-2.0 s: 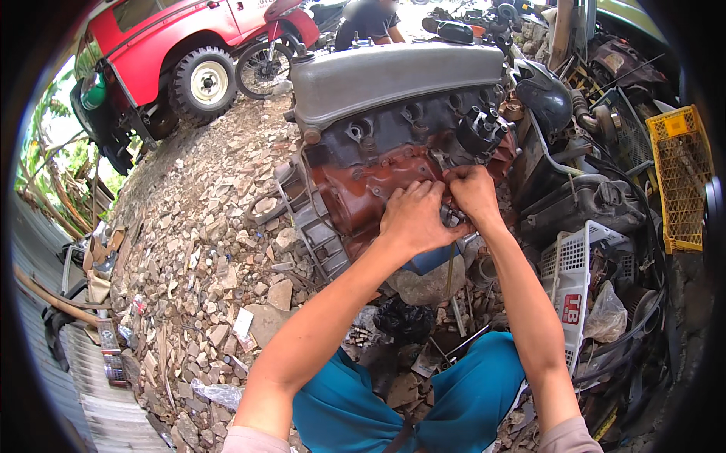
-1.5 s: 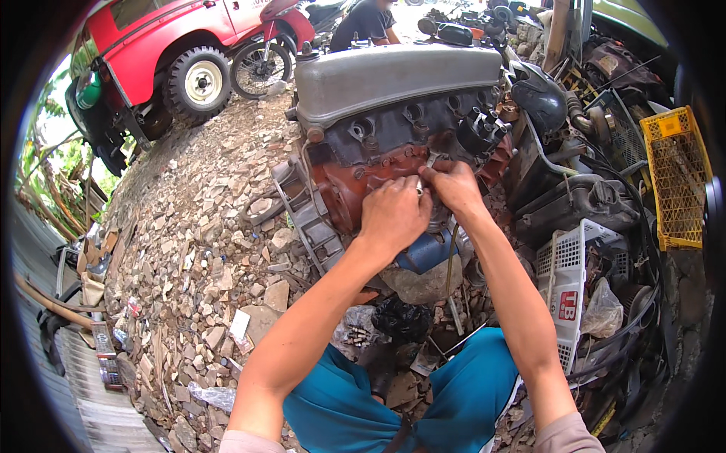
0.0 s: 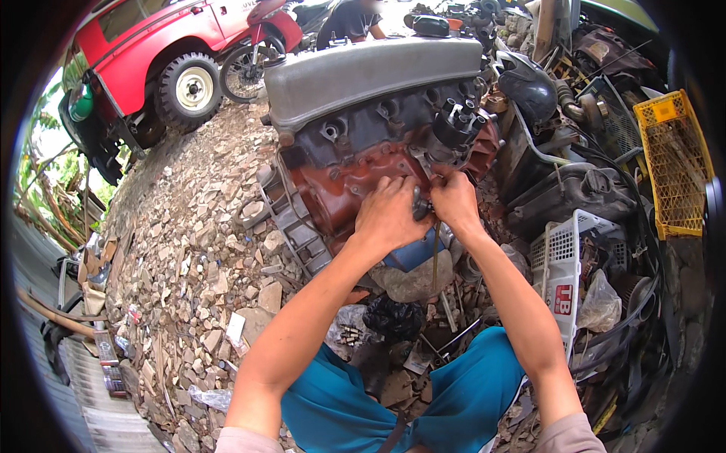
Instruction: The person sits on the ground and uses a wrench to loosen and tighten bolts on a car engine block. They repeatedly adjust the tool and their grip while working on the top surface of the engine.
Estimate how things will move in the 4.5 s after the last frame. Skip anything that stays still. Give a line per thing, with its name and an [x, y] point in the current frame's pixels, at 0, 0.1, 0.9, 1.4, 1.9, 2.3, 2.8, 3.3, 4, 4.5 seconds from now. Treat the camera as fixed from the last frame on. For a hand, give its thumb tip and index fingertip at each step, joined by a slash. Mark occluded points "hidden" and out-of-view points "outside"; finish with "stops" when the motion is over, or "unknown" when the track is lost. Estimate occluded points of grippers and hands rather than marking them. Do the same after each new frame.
silver metal wrench: [430, 173] [428, 172] [422, 164] [427, 166] [406, 167] [413, 163] [431, 173] [420, 167] [415, 166] [412, 162]
left hand: [429, 220]/[411, 186] [428, 224]/[412, 187] [442, 226]/[418, 173] [448, 224]/[420, 179] [410, 198]/[403, 177] [425, 204]/[410, 188] [440, 206]/[430, 192] [419, 188]/[412, 182] [443, 218]/[423, 195] [423, 208]/[417, 194]
right hand: [437, 177]/[438, 166] [435, 176]/[434, 167] [429, 168]/[426, 165] [431, 169]/[430, 167] [408, 161]/[412, 168] [408, 167]/[408, 168] [445, 188]/[442, 172] [431, 183]/[433, 172] [420, 174]/[420, 175] [405, 170]/[405, 171]

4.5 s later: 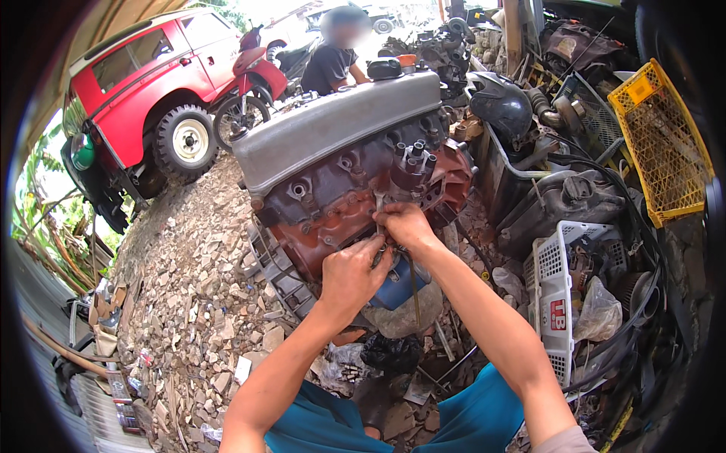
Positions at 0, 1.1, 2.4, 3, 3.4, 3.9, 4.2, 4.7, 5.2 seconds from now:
silver metal wrench: [379, 208] [383, 211] [418, 227] [409, 219] [395, 212] [396, 210] [396, 208] [394, 208] [381, 210]
left hand: [389, 252]/[383, 239] [396, 249]/[381, 243] [380, 199]/[375, 200] [379, 194]/[376, 189] [369, 208]/[368, 205] [384, 207]/[376, 201] [388, 208]/[376, 201] [395, 209]/[390, 216] [384, 205]/[389, 212]
right hand: [376, 215]/[379, 216] [383, 218]/[381, 222] [427, 245]/[425, 229] [426, 240]/[425, 230] [408, 226]/[409, 217] [406, 220]/[404, 212] [406, 216]/[405, 209] [403, 220]/[402, 221] [372, 227]/[375, 231]

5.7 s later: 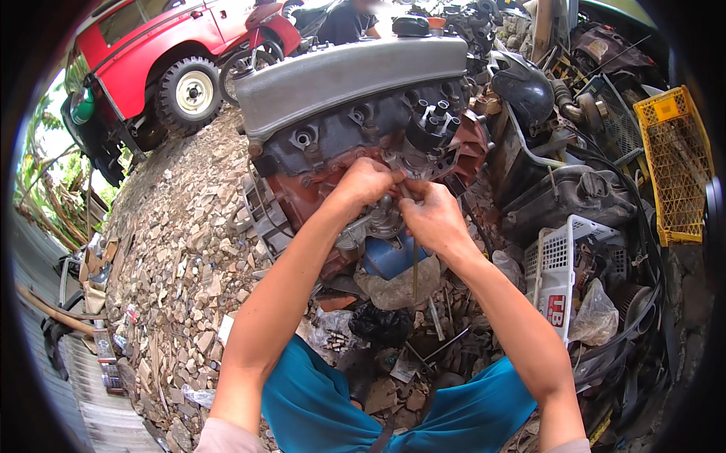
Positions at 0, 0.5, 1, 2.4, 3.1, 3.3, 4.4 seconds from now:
silver metal wrench: [404, 183] [417, 187] [408, 170] [386, 158] [403, 181] [403, 181] [381, 171]
left hand: [404, 173]/[400, 185] [416, 174]/[410, 185] [413, 169]/[412, 184] [379, 161]/[386, 168] [413, 187]/[403, 184] [406, 183]/[398, 180] [404, 199]/[377, 170]
right hand: [403, 200]/[399, 192] [421, 199]/[419, 183] [424, 188]/[418, 177] [371, 184]/[379, 178] [418, 199]/[416, 182] [410, 196]/[408, 183] [391, 181]/[377, 179]

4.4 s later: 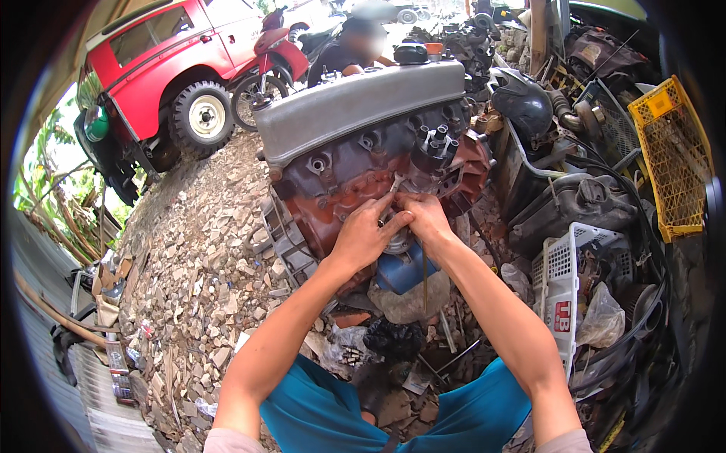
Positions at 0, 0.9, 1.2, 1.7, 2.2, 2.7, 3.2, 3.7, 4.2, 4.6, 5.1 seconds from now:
silver metal wrench: [391, 193] [386, 202] [385, 197] [382, 194] [384, 194] [383, 191] [375, 193] [389, 197] [429, 217] [421, 209] [421, 194]
left hand: [413, 217]/[388, 192] [372, 212]/[361, 221] [375, 210]/[361, 223] [374, 207]/[363, 219] [375, 200]/[375, 219] [373, 195]/[371, 216] [378, 205]/[354, 209] [381, 203]/[375, 217] [446, 260]/[422, 243] [402, 207]/[392, 204] [414, 210]/[397, 215]
right hand: [401, 201]/[388, 201] [409, 200]/[404, 199] [422, 203]/[419, 201] [434, 205]/[430, 201] [436, 210]/[432, 207] [433, 222]/[430, 216] [441, 226]/[438, 218] [424, 223]/[421, 221] [429, 224]/[426, 224] [433, 224]/[433, 216] [427, 209]/[435, 202]

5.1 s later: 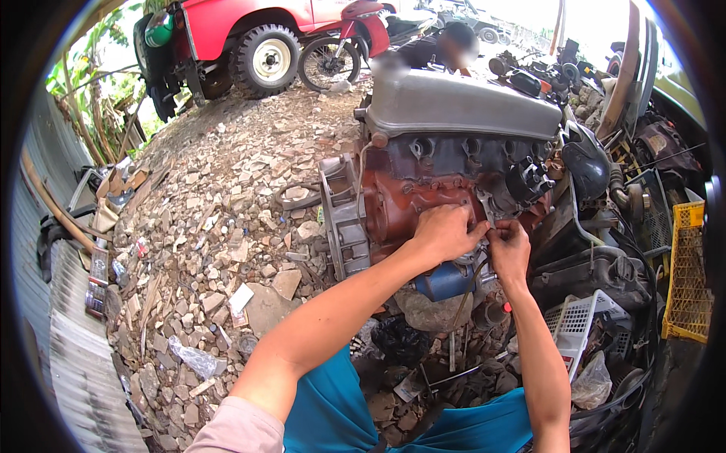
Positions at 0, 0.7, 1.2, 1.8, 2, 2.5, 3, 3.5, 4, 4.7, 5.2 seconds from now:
silver metal wrench: [489, 213] [491, 211] [490, 208] [492, 206] [487, 203] [475, 202] [491, 215] [482, 217] stops
left hand: [486, 227]/[464, 225] [488, 226]/[466, 227] [487, 222]/[466, 227] [483, 220]/[468, 222] [478, 210]/[467, 218] [463, 189]/[462, 206] [469, 192]/[458, 210] [481, 237]/[473, 212] [481, 249]/[477, 225] [488, 256]/[478, 240] [488, 256]/[480, 240]
right hand: [491, 229]/[498, 226] [490, 224]/[499, 218] [495, 220]/[498, 217] [487, 220]/[491, 218] [484, 222]/[488, 222] [472, 218]/[479, 226] [501, 226]/[501, 219] [489, 226]/[480, 218] [485, 217]/[475, 222] [483, 224]/[475, 230] [483, 223]/[475, 227]

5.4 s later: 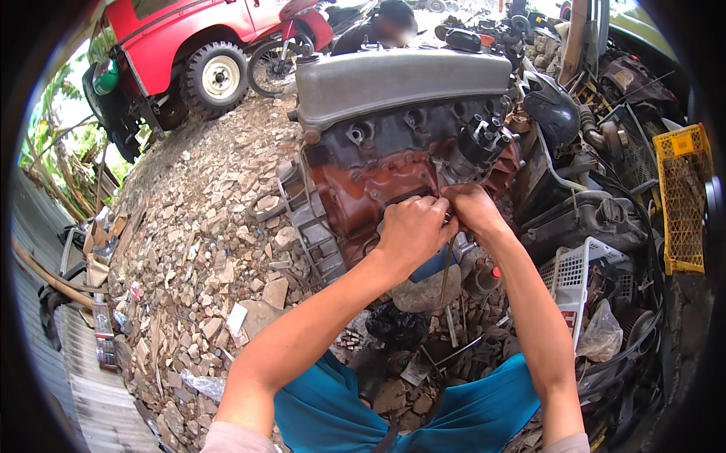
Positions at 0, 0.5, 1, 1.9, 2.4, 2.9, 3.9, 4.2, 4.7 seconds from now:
silver metal wrench: [439, 181] [443, 187] [411, 172] [433, 194] [442, 177] [442, 174] [450, 186] [443, 182] [434, 180]
left hand: [452, 223]/[441, 212] [447, 212]/[437, 201] [388, 192]/[384, 184] [439, 211]/[433, 198] [457, 231]/[441, 207] [454, 231]/[432, 197] [461, 219]/[442, 199] [457, 219]/[437, 205] [433, 211]/[421, 203]
right hand: [444, 193]/[438, 201] [440, 189]/[438, 184] [429, 181]/[430, 184] [436, 183]/[434, 196] [451, 190]/[451, 185] [450, 185]/[449, 196] [461, 173]/[458, 210] [463, 182]/[449, 208] [444, 188]/[438, 207]

